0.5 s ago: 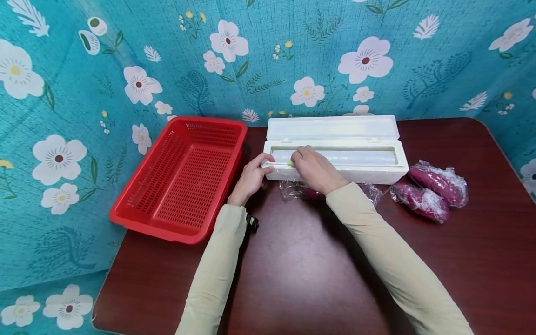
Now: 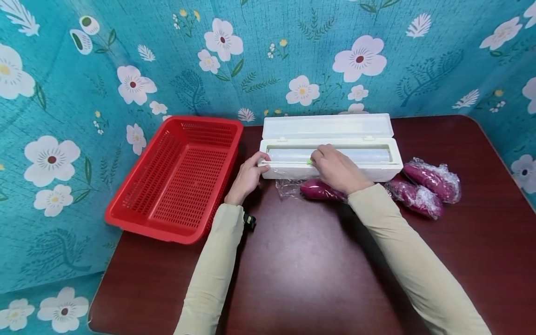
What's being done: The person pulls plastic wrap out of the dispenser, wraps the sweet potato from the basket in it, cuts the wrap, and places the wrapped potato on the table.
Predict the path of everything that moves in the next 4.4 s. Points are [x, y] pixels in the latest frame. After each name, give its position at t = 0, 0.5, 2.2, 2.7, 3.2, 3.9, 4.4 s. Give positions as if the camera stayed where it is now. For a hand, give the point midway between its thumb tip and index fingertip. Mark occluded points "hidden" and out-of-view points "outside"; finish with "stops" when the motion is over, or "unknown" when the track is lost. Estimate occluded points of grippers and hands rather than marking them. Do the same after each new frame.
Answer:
green slide cutter: [310, 162] [324, 162] [365, 163] [395, 163] stops
left hand: [274, 164] [274, 164] [273, 163] [273, 163] [273, 161] [283, 179] [274, 183]
right hand: [318, 163] [333, 163] [378, 164] [407, 165] [410, 164] [384, 175] [383, 178]

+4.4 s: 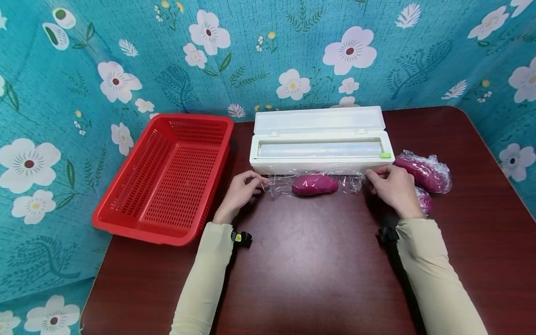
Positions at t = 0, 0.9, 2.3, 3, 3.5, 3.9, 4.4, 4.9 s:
purple sweet potato in plastic wrap: [315, 184] [310, 183] [312, 196] [308, 204] [308, 203] [306, 203] [312, 203] [311, 202]
left hand: [266, 180] [275, 178] [305, 192] [307, 199] [311, 203] stops
right hand: [375, 172] [357, 176] [323, 190] [316, 202] [315, 201] [316, 208] [333, 215] [330, 212]

